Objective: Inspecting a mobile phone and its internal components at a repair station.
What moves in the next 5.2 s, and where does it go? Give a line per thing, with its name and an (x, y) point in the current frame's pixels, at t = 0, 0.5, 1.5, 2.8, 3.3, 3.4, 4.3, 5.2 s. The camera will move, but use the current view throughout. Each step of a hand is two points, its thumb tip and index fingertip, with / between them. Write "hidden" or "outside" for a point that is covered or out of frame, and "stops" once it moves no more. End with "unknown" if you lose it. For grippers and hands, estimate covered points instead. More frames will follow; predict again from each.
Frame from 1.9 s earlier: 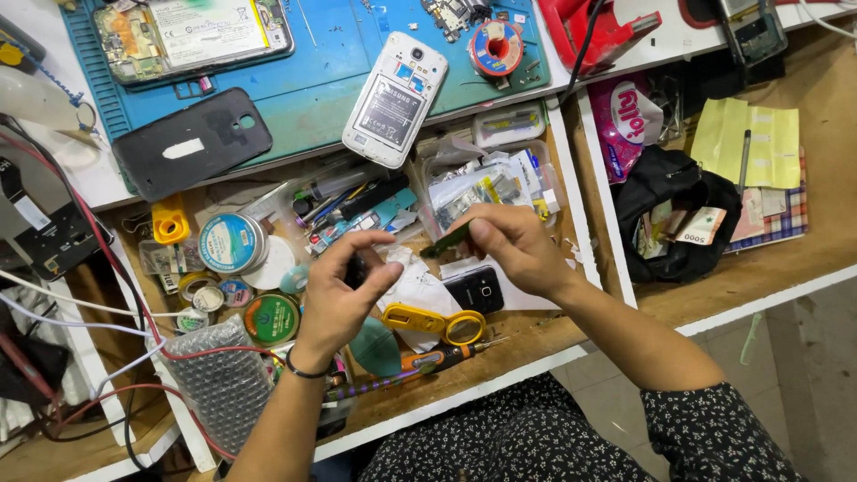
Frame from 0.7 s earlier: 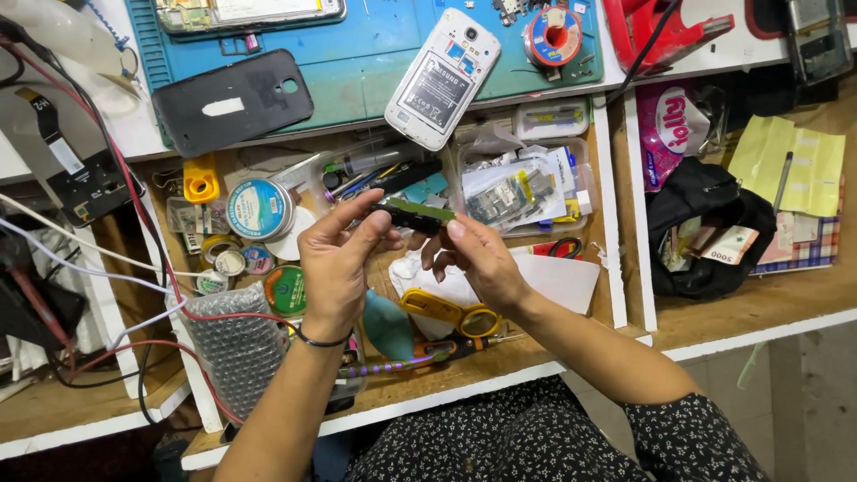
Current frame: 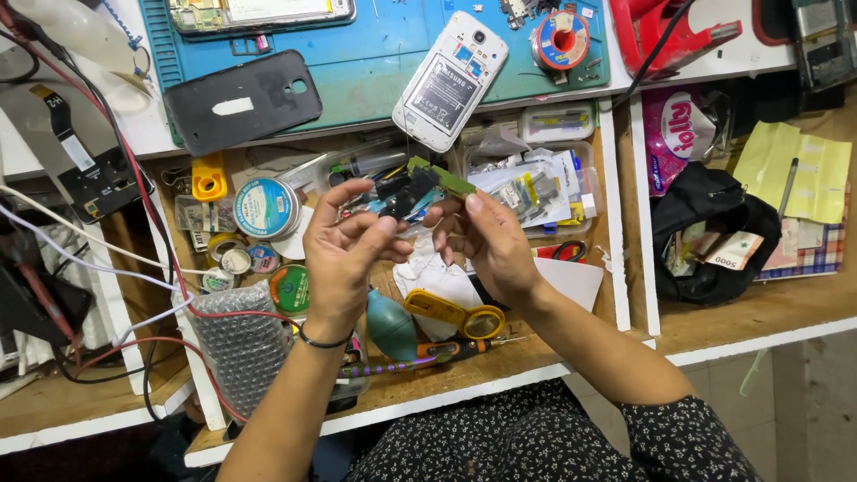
narrow green circuit board: (445, 178) (444, 180) (437, 192) (433, 217) (432, 225) (432, 226) (437, 185) (433, 186)
black plastic phone speaker cover: (407, 195) (386, 200) (382, 204) (423, 247) (425, 246) (427, 247) (387, 194) (349, 186)
left hand: (392, 221)/(371, 188) (395, 224)/(387, 205) (352, 207)/(370, 200) (399, 225)/(416, 225) (402, 228)/(417, 224) (404, 231)/(418, 226) (363, 211)/(348, 184) (325, 200)/(337, 184)
right hand: (472, 202)/(437, 185) (471, 204)/(440, 199) (467, 207)/(441, 199) (485, 211)/(460, 207) (441, 218)/(440, 232) (438, 215)/(439, 225) (472, 176)/(462, 195) (471, 176)/(461, 194)

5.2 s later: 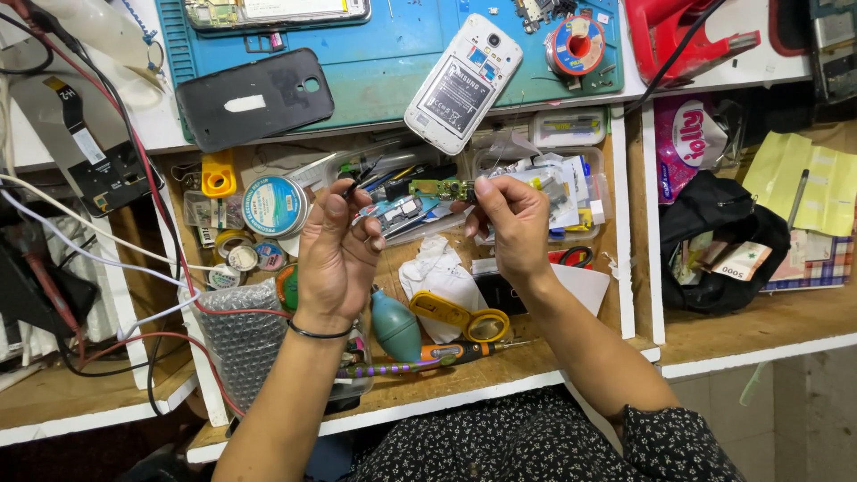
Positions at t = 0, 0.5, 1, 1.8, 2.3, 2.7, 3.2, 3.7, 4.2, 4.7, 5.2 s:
narrow green circuit board: (443, 189) (456, 195) (455, 204) hidden hidden hidden hidden (441, 236) (445, 233) stops
black plastic phone speaker cover: (359, 186) (407, 196) (432, 211) (434, 212) (438, 213) (434, 219) (437, 226) (441, 241) (445, 241) stops
left hand: (335, 200)/(347, 184) (386, 216)/(369, 191) (419, 231)/(400, 204) (416, 231)/(402, 209) (417, 230)/(405, 210) (408, 234)/(398, 211) (409, 241)/(397, 220) (413, 246)/(423, 250) (408, 246)/(425, 257) (412, 249)/(426, 261) (418, 250)/(425, 251)
right hand: (481, 180)/(471, 197) (476, 182)/(465, 202) (474, 188)/(457, 203) (478, 195)/(466, 209) (479, 199)/(464, 209) (463, 219)/(459, 211) (481, 223)/(457, 218) (489, 217)/(459, 224) (488, 212)/(461, 221) (494, 212)/(465, 221) (488, 208)/(462, 214)

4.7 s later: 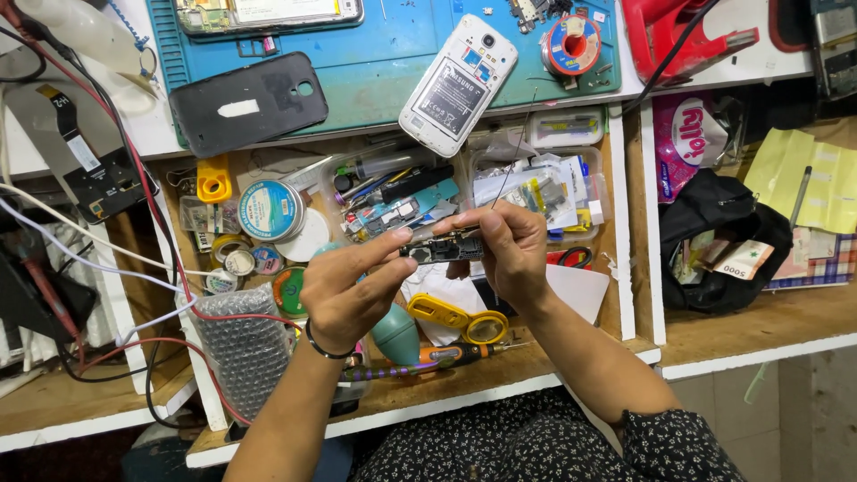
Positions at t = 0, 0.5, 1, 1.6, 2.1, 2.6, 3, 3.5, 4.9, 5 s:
narrow green circuit board: (442, 237) (442, 235) (442, 234) (437, 229) hidden hidden hidden hidden (430, 228) (424, 228)
black plastic phone speaker cover: (442, 249) (444, 247) (446, 250) (437, 235) (429, 232) (428, 228) (426, 228) (426, 229) (430, 220) (424, 220)
left hand: (405, 255)/(419, 266) (411, 255)/(418, 256) (416, 258)/(423, 259) (407, 236)/(406, 238) (400, 233)/(397, 233) (416, 241)/(409, 217) (399, 235)/(399, 222) (392, 237)/(392, 218) (396, 238)/(398, 224) (395, 234)/(397, 223)
right hand: (488, 216)/(459, 225) (482, 211)/(456, 218) (492, 213)/(464, 214) (480, 215)/(449, 218) (448, 234)/(439, 215) (459, 216)/(450, 205) (456, 212)/(446, 196) (463, 213)/(443, 204) (471, 225)/(456, 220) (456, 232)/(451, 224)

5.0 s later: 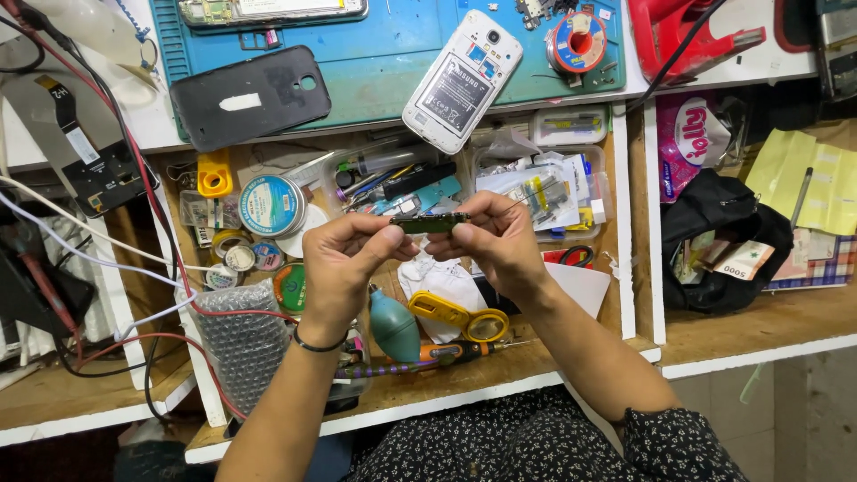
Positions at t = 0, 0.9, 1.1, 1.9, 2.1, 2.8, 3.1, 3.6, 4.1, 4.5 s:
narrow green circuit board: (427, 225) (429, 222) (427, 222) (425, 222) (423, 232) (428, 237) (429, 239) (433, 243) (439, 251) (440, 243)
black plastic phone speaker cover: (427, 217) (429, 213) (427, 213) (425, 214) (425, 228) (408, 228) (419, 231) (433, 249) (439, 260) (440, 249)
left hand: (398, 230)/(400, 220) (398, 228)/(400, 219) (395, 226)/(399, 218) (388, 224)/(395, 209) (382, 228)/(396, 211) (395, 231)/(375, 199) (410, 241)/(396, 214) (416, 248)/(409, 245) (413, 252)/(418, 259) (417, 245)/(424, 242)
right hand: (460, 229)/(454, 221) (455, 219)/(457, 221) (455, 218)/(455, 221) (457, 220)/(450, 218) (448, 237)/(443, 226) (429, 258)/(424, 218) (428, 240)/(420, 233) (445, 242)/(433, 228) (473, 245)/(452, 231) (445, 238)/(436, 229)

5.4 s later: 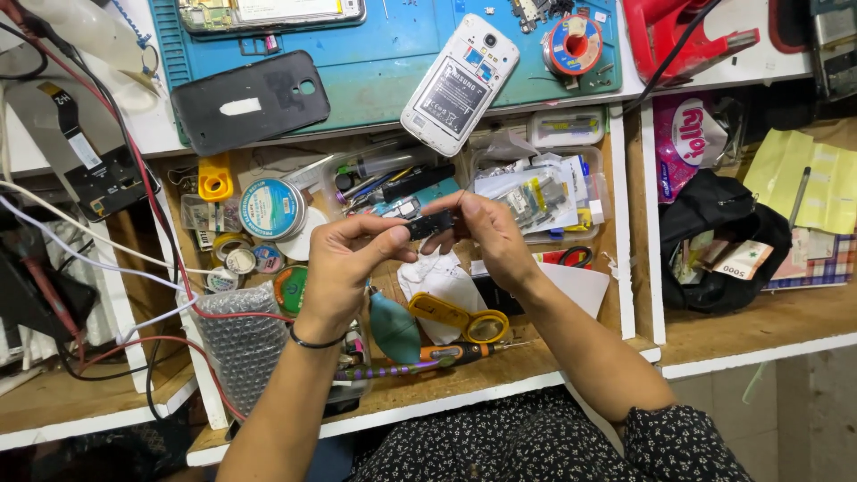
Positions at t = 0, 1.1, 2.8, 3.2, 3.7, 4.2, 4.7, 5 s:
white Samsung phone with exposed battery: (459, 86) (459, 86) (459, 86) (459, 86) (459, 86) (459, 86) (474, 96) (496, 88)
left hand: (406, 232)/(406, 220) (394, 226)/(394, 214) (428, 246)/(432, 218) (391, 217)/(396, 245) (389, 216)/(403, 195) (388, 216)/(402, 203) (388, 214)/(394, 201) (388, 238)/(391, 224)
right hand: (466, 200)/(429, 219) (459, 213)/(482, 188) outside (504, 191)/(496, 182) (530, 129)/(509, 161) (488, 146)/(467, 116) (495, 138)/(510, 103) (534, 138)/(523, 124)

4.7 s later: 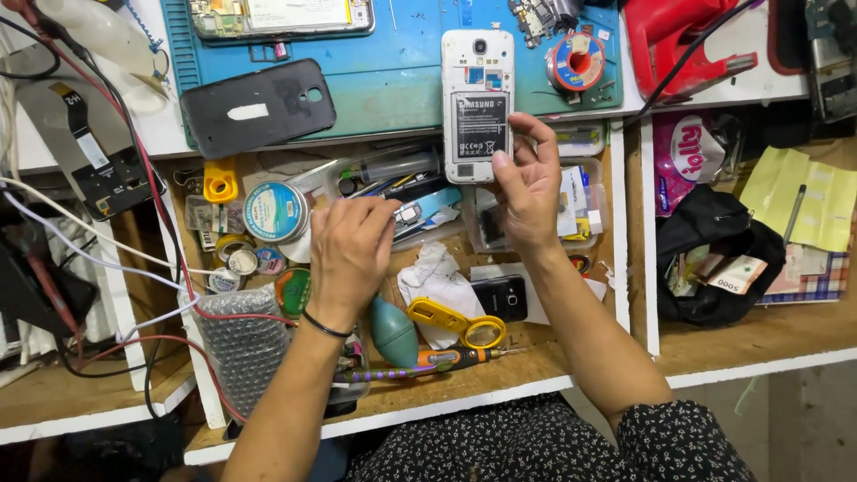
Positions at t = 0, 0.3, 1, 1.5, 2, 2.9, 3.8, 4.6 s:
white Samsung phone with exposed battery: (478, 106) (500, 99) (511, 99) (478, 102) stops
black speaker module with silver square: (403, 216) (403, 216) (394, 215) (398, 211) (376, 182) (406, 223) (423, 223) (419, 215)
left hand: (389, 219)/(395, 207) (388, 243)/(392, 229) (384, 230)/(375, 219) (385, 218)/(376, 219) (363, 206)/(359, 184) (384, 230)/(394, 232) (403, 227)/(403, 215) (414, 239)/(395, 219)
right hand: (498, 148)/(514, 114) (536, 148)/(525, 134) (539, 145)/(528, 141) (502, 148)/(488, 139) (496, 156)/(492, 131) (496, 153)/(530, 100) (445, 211)/(438, 222) (433, 214)/(427, 228)

